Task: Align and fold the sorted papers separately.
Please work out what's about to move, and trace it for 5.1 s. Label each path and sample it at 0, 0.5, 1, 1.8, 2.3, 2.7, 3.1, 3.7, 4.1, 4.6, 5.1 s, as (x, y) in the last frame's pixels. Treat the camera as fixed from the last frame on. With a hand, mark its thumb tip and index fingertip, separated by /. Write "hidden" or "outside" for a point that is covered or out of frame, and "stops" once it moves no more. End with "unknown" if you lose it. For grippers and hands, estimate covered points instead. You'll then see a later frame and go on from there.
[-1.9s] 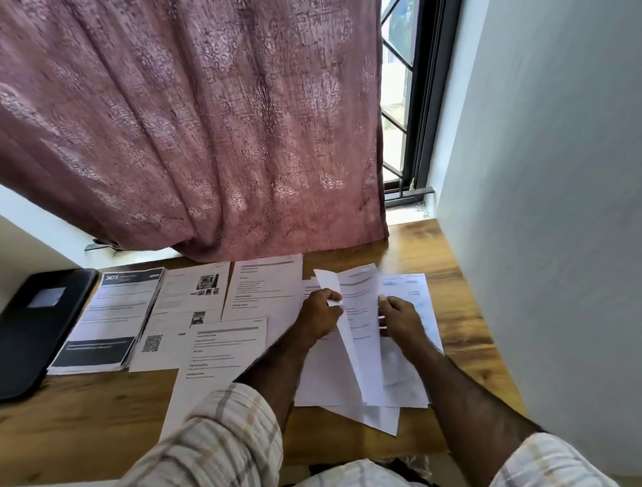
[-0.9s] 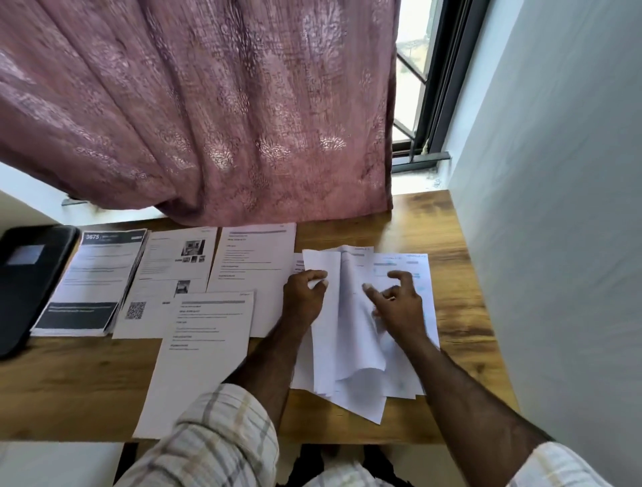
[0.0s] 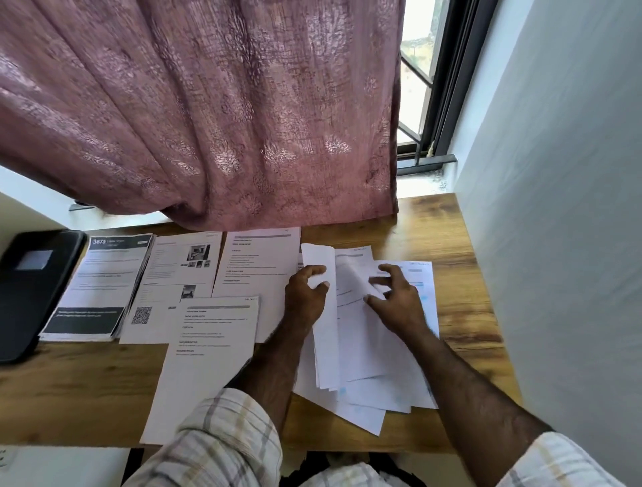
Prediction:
left hand: (328, 282)/(324, 270) (355, 267)/(344, 274) (348, 290)/(336, 287) (369, 279)/(350, 299) (347, 297)/(338, 291) (346, 296)/(336, 291) (365, 292)/(350, 289) (345, 296)/(336, 290) (322, 262)/(333, 291) (310, 284)/(306, 270) (318, 293)/(312, 277)
right hand: (363, 295)/(378, 267) (375, 303)/(363, 299) (384, 315)/(400, 273) (376, 332)/(370, 308) (384, 330)/(410, 294) (401, 300)/(417, 295) (382, 333)/(373, 310) (380, 318)/(414, 301) (404, 272)/(406, 279) (394, 191)/(397, 191) (374, 303)/(380, 297)

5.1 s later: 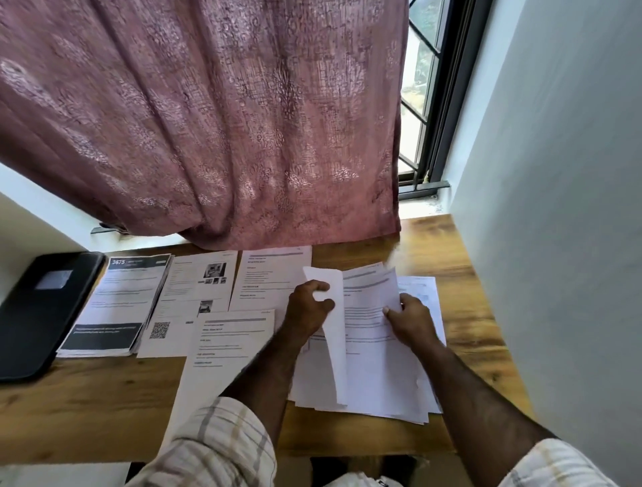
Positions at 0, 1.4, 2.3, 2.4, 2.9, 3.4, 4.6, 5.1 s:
stack of white printed papers: (363, 346) (373, 343) (377, 347) (378, 346) (378, 345) (378, 345) (347, 351) (358, 345)
left hand: (333, 301)/(326, 287) (347, 292)/(339, 296) (353, 308)/(342, 275) (353, 307)/(342, 278) (353, 308)/(338, 280) (352, 307)/(338, 279) (315, 300)/(311, 286) (338, 298)/(335, 296)
right hand: (384, 310)/(389, 306) (382, 305)/(403, 287) (393, 302)/(399, 293) (412, 302)/(405, 299) (407, 315)/(418, 287) (416, 291)/(435, 288) (400, 251)/(396, 249) (408, 280)/(389, 298)

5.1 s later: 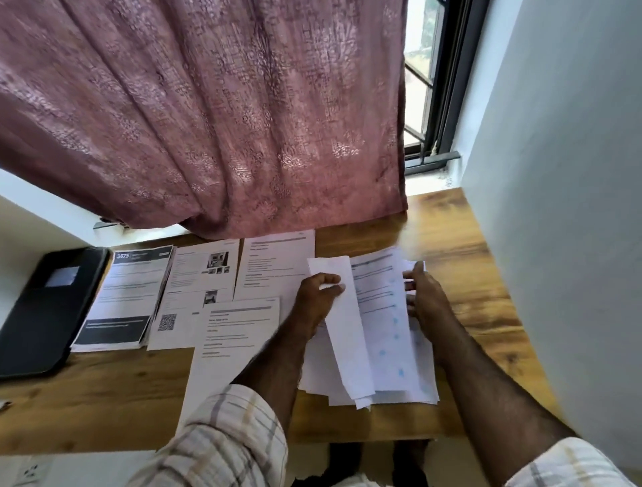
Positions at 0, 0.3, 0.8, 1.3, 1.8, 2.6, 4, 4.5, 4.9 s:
stack of white printed papers: (366, 331) (374, 333) (377, 333) (374, 332) (372, 330) (372, 331) (370, 357) (363, 297) (371, 308)
left hand: (343, 284)/(340, 282) (354, 263)/(354, 282) (356, 290)/(345, 280) (345, 288)/(333, 276) (333, 286)/(319, 253) (332, 280)/(318, 254) (341, 321)/(325, 333) (339, 294)/(332, 272) (347, 318)/(336, 294)
right hand: (417, 261)/(397, 281) (405, 276)/(386, 289) (422, 294)/(429, 262) (410, 276)/(429, 263) (424, 181)/(431, 194) (414, 280)/(409, 276) (379, 322)/(397, 321) (384, 306)/(394, 285) (391, 324)/(394, 309)

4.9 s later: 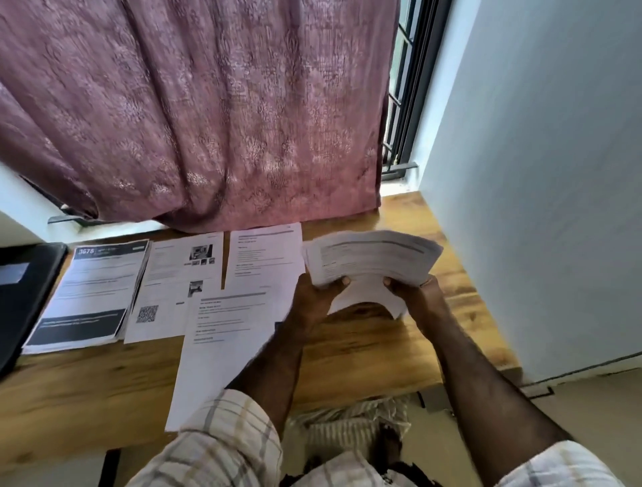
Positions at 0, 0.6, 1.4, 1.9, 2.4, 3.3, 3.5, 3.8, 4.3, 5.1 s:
stack of white printed papers: (368, 271) (370, 260) (370, 273) (378, 236) (381, 229) (369, 259) (353, 272) (348, 273) (350, 279) (364, 295)
left hand: (348, 281)/(337, 263) (352, 279)/(337, 263) (348, 259)/(346, 255) (364, 244)/(350, 230) (364, 232)/(351, 214) (356, 269)/(342, 257) (339, 281)/(330, 274) (335, 281)/(327, 274) (335, 290)/(328, 283) (355, 300)/(342, 296)
right hand: (387, 281)/(387, 271) (384, 278)/(386, 268) (389, 274)/(383, 269) (392, 247)/(390, 235) (397, 230)/(396, 208) (394, 267)/(396, 260) (403, 300)/(399, 293) (409, 304)/(404, 293) (413, 276)/(406, 296) (416, 293)/(409, 299)

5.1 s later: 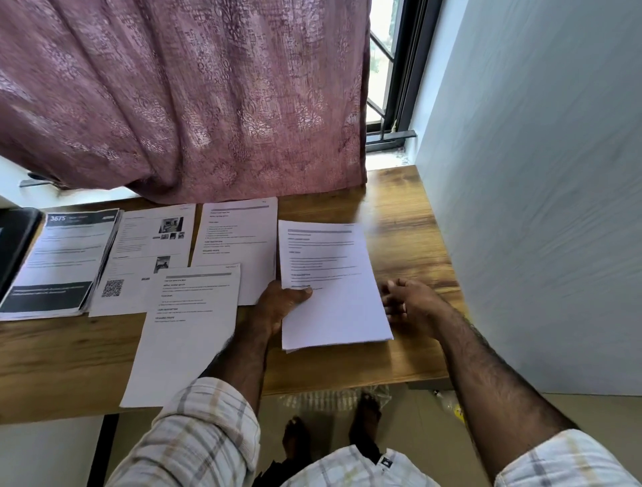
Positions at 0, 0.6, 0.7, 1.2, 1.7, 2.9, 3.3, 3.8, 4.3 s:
stack of white printed papers: (331, 284) (355, 210) (357, 213) (359, 228) (347, 227) (363, 298) (359, 285) (351, 212) (326, 193)
left hand: (317, 290)/(310, 282) (330, 226)/(316, 207) (332, 229)/(327, 210) (338, 245)/(327, 222) (333, 256)/(324, 241) (312, 224)/(312, 214) (300, 206)/(301, 203) (322, 207)/(317, 198) (302, 208)/(300, 202)
right hand: (386, 286)/(379, 292) (382, 218)/(382, 205) (380, 225)/(381, 214) (372, 245)/(372, 231) (376, 236)/(376, 228) (382, 283)/(373, 273) (379, 273)/(372, 261) (384, 209)/(380, 201) (378, 232)/(378, 227)

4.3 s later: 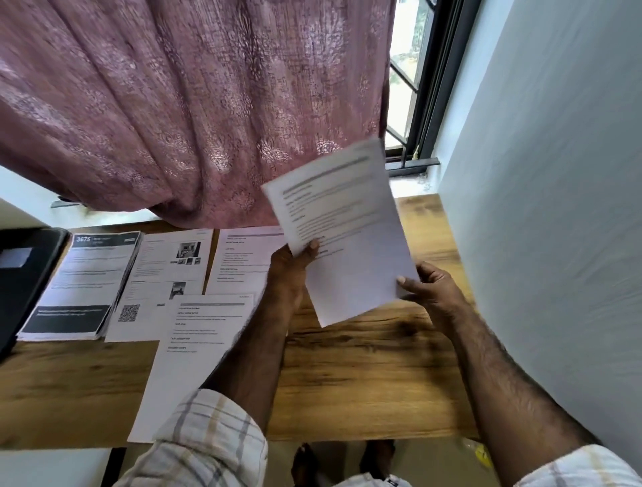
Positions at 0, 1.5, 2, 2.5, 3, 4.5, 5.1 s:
stack of white printed papers: (343, 231) (366, 269) (361, 263) (348, 320) (372, 324) stops
left hand: (319, 246)/(316, 239) (330, 283)/(315, 271) (314, 275)/(306, 261) (306, 288)/(309, 278) (360, 303)/(361, 282) (379, 281)/(381, 280) (392, 279)/(385, 281)
right hand: (398, 276)/(397, 267) (396, 290)/(408, 267) (414, 283)/(422, 264) (370, 296)/(367, 287) (397, 312)/(402, 308) (401, 299)/(420, 262) (404, 310)/(397, 290)

